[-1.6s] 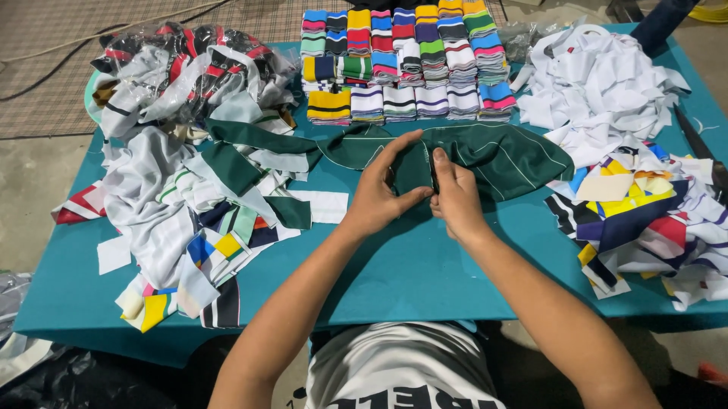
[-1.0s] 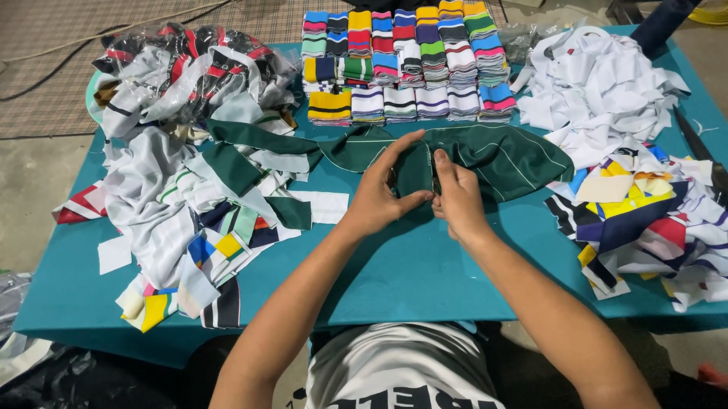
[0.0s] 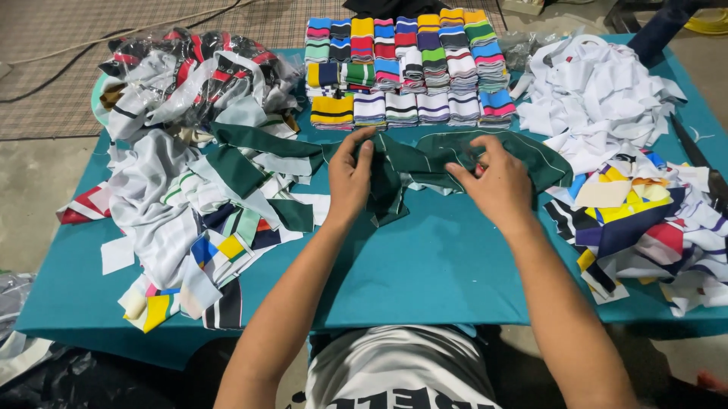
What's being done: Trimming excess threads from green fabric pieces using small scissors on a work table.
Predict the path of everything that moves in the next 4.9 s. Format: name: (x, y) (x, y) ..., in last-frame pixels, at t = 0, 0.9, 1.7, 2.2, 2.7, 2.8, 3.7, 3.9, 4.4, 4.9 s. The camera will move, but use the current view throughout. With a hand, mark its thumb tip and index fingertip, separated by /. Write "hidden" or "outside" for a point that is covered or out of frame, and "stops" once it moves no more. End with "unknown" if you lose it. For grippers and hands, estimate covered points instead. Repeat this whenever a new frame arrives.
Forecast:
dark green fabric with thin white stripes: (455, 159) (460, 162) (467, 173) (463, 163) (472, 159) stops
small red and black scissors: (481, 162) (568, 114) (481, 159) (491, 143) (432, 179) (430, 180) (425, 184) stops
left hand: (367, 145)/(374, 128) (389, 155)/(392, 131) (404, 188)/(395, 142) (406, 171)/(407, 134) (401, 166)/(386, 119) (398, 161)/(386, 120) (401, 166)/(398, 126) (410, 175)/(398, 126) (416, 180)/(392, 114) (415, 182)/(390, 113)
right hand: (455, 167)/(476, 148) (546, 123)/(539, 113) (466, 170)/(478, 149) (476, 138)/(481, 124) (440, 159)/(420, 189) (437, 160)/(420, 191) (426, 162)/(424, 201) (428, 163)/(426, 197) (426, 165)/(422, 197) (424, 166)/(420, 199)

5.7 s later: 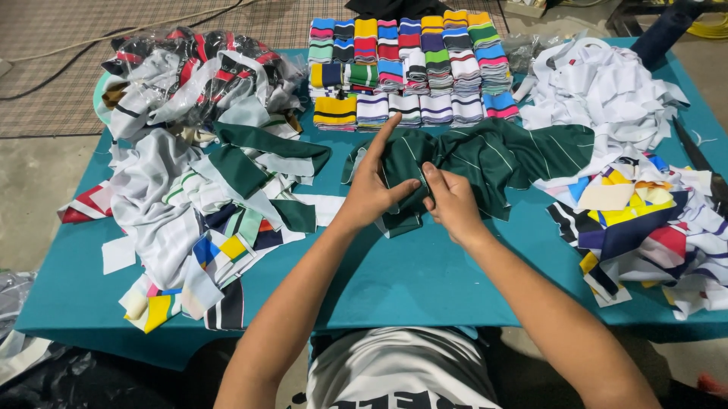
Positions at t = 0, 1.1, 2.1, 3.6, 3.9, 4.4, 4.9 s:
left hand: (419, 180)/(395, 110) (422, 184)/(401, 112) (422, 186)/(401, 112) (428, 194)/(412, 115) (427, 194)/(411, 115) (426, 192)/(407, 113) (428, 202)/(419, 118)

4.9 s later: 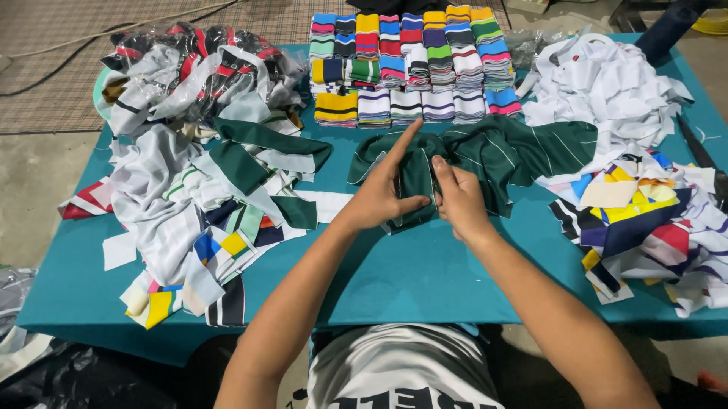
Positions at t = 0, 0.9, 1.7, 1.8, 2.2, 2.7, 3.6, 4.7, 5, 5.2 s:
dark green fabric with thin white stripes: (477, 155) (459, 153) (449, 159) (444, 157) (458, 153) (463, 152) stops
small red and black scissors: (436, 182) (478, 161) (488, 165) (488, 157) (564, 120) (425, 176) (429, 183) stops
left hand: (430, 200)/(420, 115) (359, 151)/(355, 118) (326, 134)/(332, 110) (315, 128)/(318, 102) (376, 159)/(382, 122) (395, 163)/(385, 113) (412, 177)/(403, 118) (411, 174)/(400, 114) (413, 177)/(401, 115) (417, 179)/(405, 117)
right hand: (435, 158)/(432, 190) (468, 164)/(473, 154) (473, 174)/(474, 160) (477, 166)/(478, 151) (560, 151)/(572, 119) (431, 159)/(419, 187) (429, 163)/(417, 179) stops

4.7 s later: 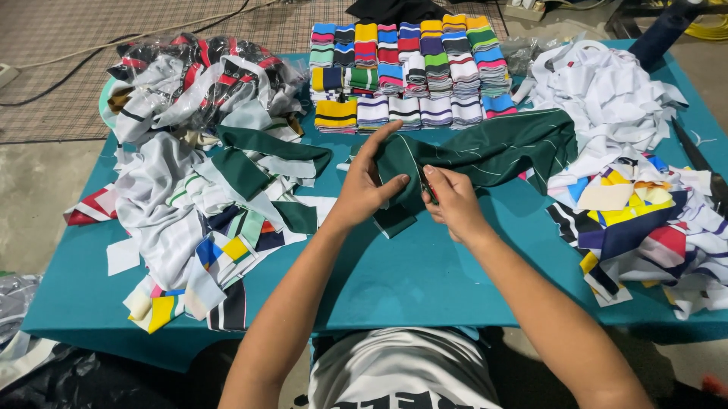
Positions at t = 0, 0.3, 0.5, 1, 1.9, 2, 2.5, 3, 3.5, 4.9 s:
small red and black scissors: (427, 187) (427, 187) (428, 187) (429, 187) (432, 188) (431, 188) (433, 188) (434, 188) (450, 166) (455, 163)
left hand: (410, 178)/(398, 119) (412, 181)/(399, 119) (416, 183)/(403, 121) (415, 184)/(401, 121) (417, 190)/(404, 121) (416, 189)/(403, 120) (417, 193)/(406, 120) (415, 197)/(407, 122) (382, 152)/(387, 129) (394, 174)/(392, 138)
right hand: (427, 168)/(414, 182) (427, 168)/(414, 182) (427, 168)/(416, 184) (429, 167)/(418, 185) (428, 164)/(423, 188) (429, 165)/(423, 189) (430, 165)/(423, 188) (428, 164)/(421, 185) (440, 155)/(436, 168) (440, 159)/(448, 156)

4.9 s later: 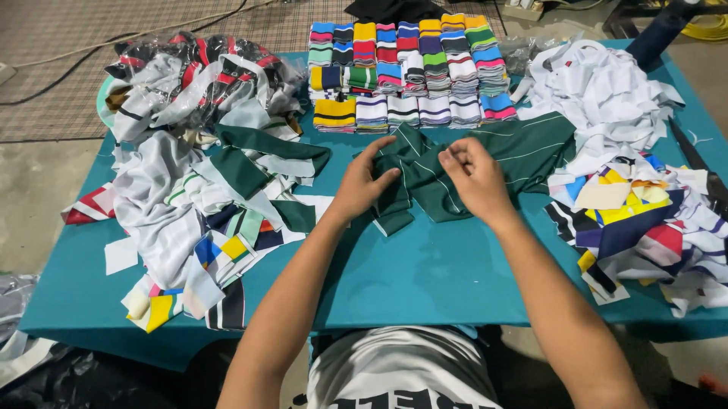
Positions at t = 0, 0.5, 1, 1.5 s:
small red and black scissors: (457, 160) (422, 184) stops
left hand: (395, 171)/(394, 134) (398, 165)/(386, 119) (410, 172)/(391, 117) (410, 172)/(393, 121)
right hand: (442, 156)/(450, 153) (425, 170)/(412, 183) stops

